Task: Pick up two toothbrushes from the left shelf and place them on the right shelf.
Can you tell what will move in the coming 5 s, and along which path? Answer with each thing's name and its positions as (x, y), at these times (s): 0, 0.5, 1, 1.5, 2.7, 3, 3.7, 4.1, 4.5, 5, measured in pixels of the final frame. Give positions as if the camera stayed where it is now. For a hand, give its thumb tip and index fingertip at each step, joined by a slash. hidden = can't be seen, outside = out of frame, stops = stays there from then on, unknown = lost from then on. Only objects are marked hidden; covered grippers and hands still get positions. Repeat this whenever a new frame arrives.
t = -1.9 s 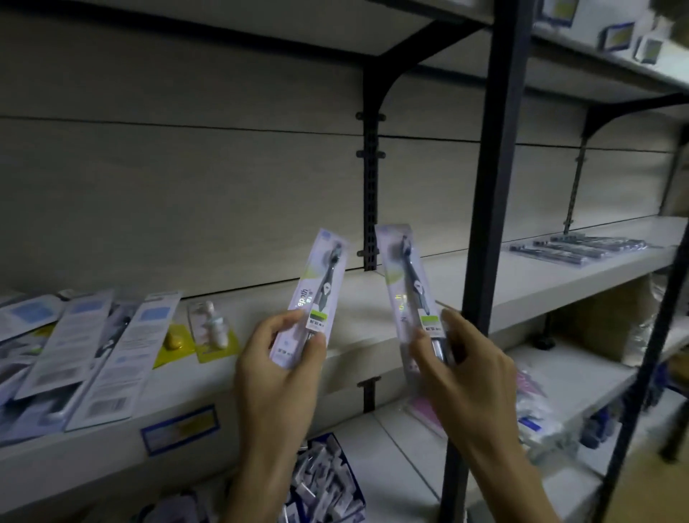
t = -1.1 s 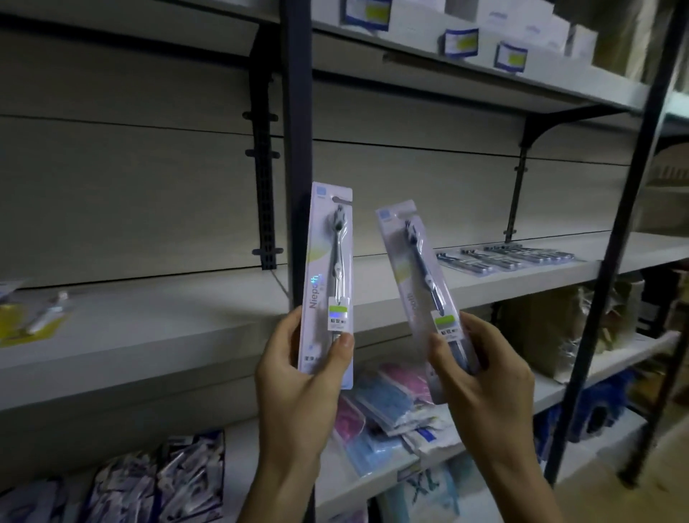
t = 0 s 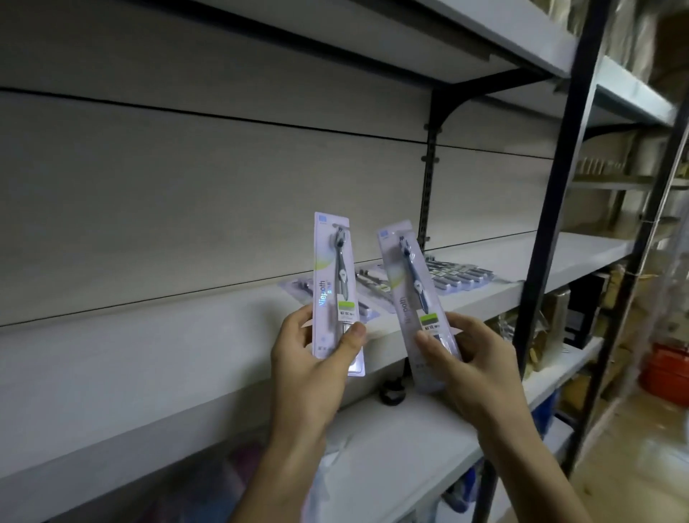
green toothbrush in lilac blister pack: (338, 292) (460, 262) (474, 252) (442, 245) (440, 245) (441, 252) (453, 261) (450, 262) (456, 266) (456, 266)
green toothbrush in lilac blister pack: (418, 304) (520, 269) (506, 260) (450, 266) (449, 258) (456, 260) (463, 257) (460, 261) (465, 263) (465, 263)
left hand: (360, 329)/(335, 303) (440, 292)/(419, 276) (442, 279)/(424, 267) (417, 265)/(402, 255) (412, 266)/(400, 253) (428, 267)/(402, 263) (426, 264)/(417, 265) (426, 266)/(413, 269) (413, 276)/(407, 274) (423, 266)/(410, 255)
right hand: (418, 336)/(430, 317) (497, 287)/(502, 266) (472, 276)/(472, 263) (426, 278)/(425, 266) (414, 276)/(411, 280) (428, 267)/(422, 268) (436, 271)/(432, 272) (436, 270)/(430, 270) (432, 270)/(427, 270) (438, 263)/(431, 264)

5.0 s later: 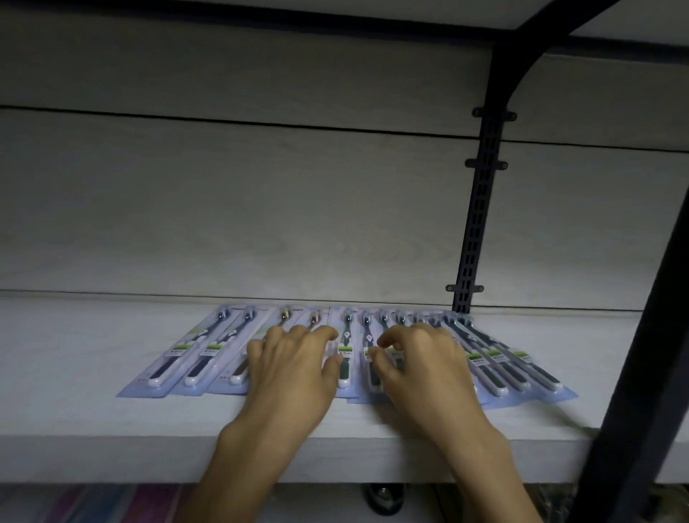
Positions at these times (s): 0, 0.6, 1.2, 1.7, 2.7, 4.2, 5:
left hand: (340, 337)/(338, 312) (146, 392)/(150, 364) outside unknown
right hand: (371, 339)/(375, 336) (212, 362)/(223, 347) outside unknown

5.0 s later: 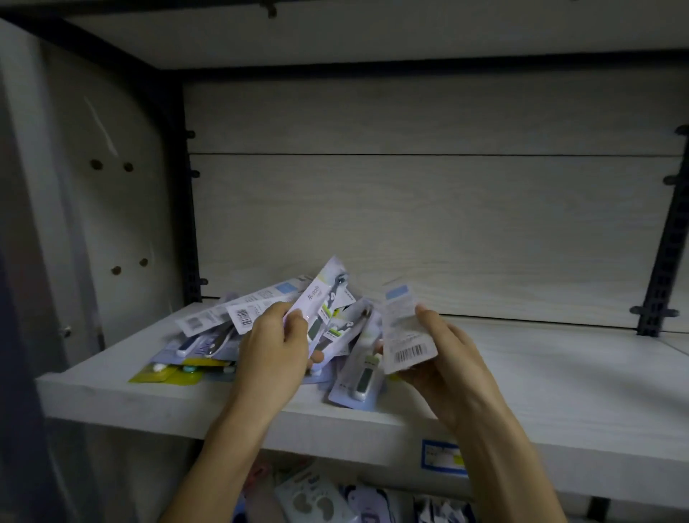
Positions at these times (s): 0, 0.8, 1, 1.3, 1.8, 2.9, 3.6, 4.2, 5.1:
green toothbrush in lilac blister pack: (315, 305) (326, 370) (384, 400) (475, 419) outside outside outside outside outside
dark blue toothbrush in lilac blister pack: (404, 329) (433, 376) (509, 454) outside outside outside outside outside outside
left hand: (297, 309)/(312, 323) (315, 439)/(318, 418) (375, 502)/(375, 474) outside/(469, 520) outside outside outside outside outside
right hand: (413, 308)/(395, 323) (423, 405)/(448, 379) (506, 495)/(532, 454) outside outside outside outside outside outside

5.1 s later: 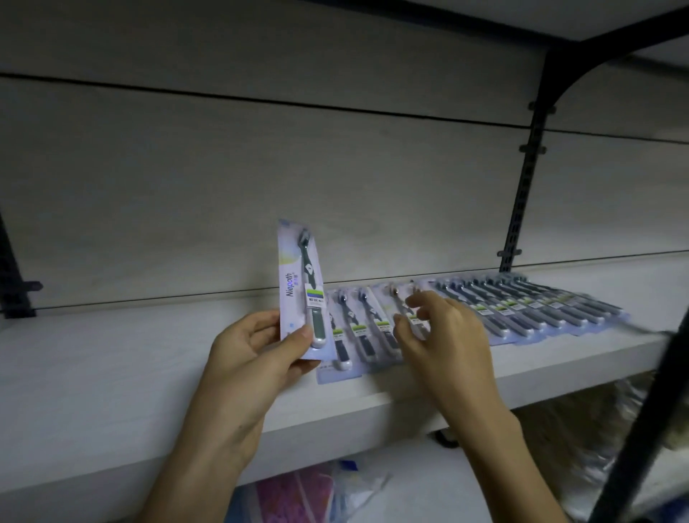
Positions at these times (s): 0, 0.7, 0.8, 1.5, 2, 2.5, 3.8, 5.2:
green toothbrush in lilac blister pack: (306, 291) (494, 292) (506, 289) (526, 292) (526, 297) (526, 297) hidden hidden
left hand: (312, 328)/(307, 317) (509, 304)/(495, 288) (521, 300)/(508, 286) (550, 289)/(533, 278) (535, 302)/(518, 283) (389, 372)/(371, 338) unknown
right hand: (400, 315)/(407, 299) (575, 298)/(571, 283) (581, 295)/(577, 281) (579, 285)/(574, 269) (552, 286)/(544, 269) (429, 340)/(407, 313) unknown

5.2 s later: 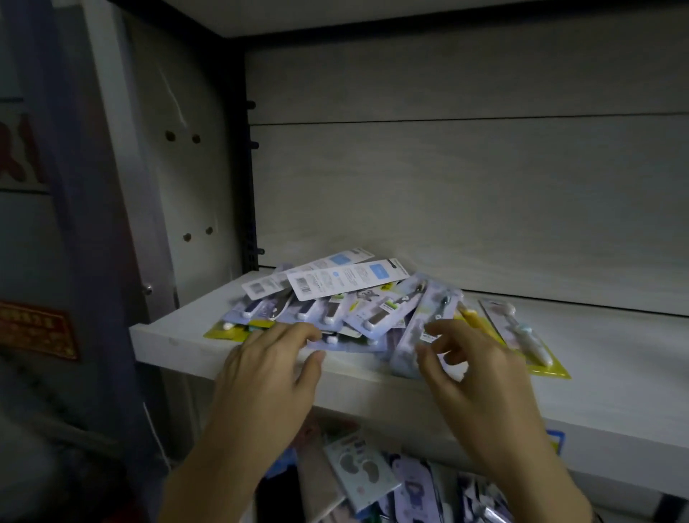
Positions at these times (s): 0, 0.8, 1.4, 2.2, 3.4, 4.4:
brown toothbrush in lilac blister pack: (347, 278) (343, 280) (329, 275) (321, 252) (442, 276) outside
brown toothbrush in lilac blister pack: (427, 327) (427, 327) (423, 319) (420, 319) (568, 362) hidden
left hand: (321, 345)/(324, 331) (317, 276)/(305, 260) (315, 254)/(315, 250) (285, 255)/(303, 225) (406, 310)/(383, 280) unknown
right hand: (415, 345)/(416, 330) (373, 296)/(382, 285) (373, 297)/(390, 296) (373, 290)/(391, 304) (550, 370)/(569, 366) unknown

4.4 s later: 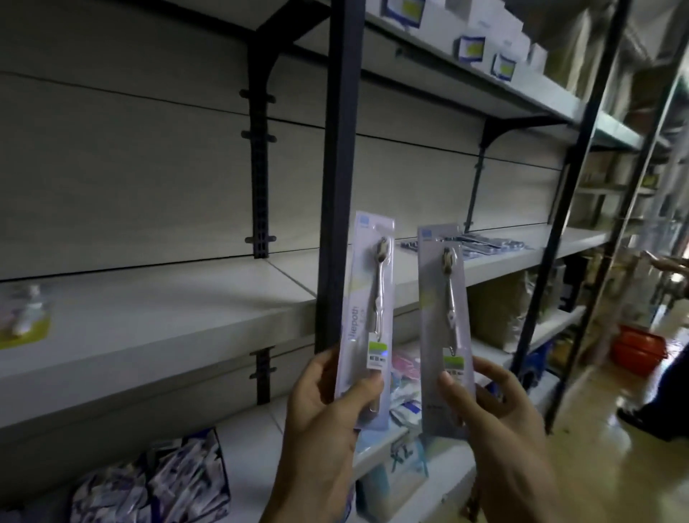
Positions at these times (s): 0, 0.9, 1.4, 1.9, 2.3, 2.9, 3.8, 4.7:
brown toothbrush in lilac blister pack: (367, 320) (453, 258) (503, 249) (490, 232) (470, 225) (457, 227) (457, 227) (477, 231)
brown toothbrush in lilac blister pack: (446, 330) (501, 270) (554, 257) (526, 240) (492, 236) (475, 238) (466, 243) (481, 248)
left hand: (379, 378)/(361, 343) (464, 272)/(456, 264) (516, 261)/(505, 254) (499, 239)/(488, 232) (476, 231)/(472, 226) (464, 232)/(456, 227) (464, 231)/(454, 226) (476, 236)/(481, 230)
right hand: (439, 375)/(455, 355) (503, 277)/(507, 276) (556, 262)/(557, 260) (521, 242)/(521, 240) (487, 237)/(485, 232) (470, 242)/(466, 236) (458, 246)/(455, 245) (491, 226)/(487, 227)

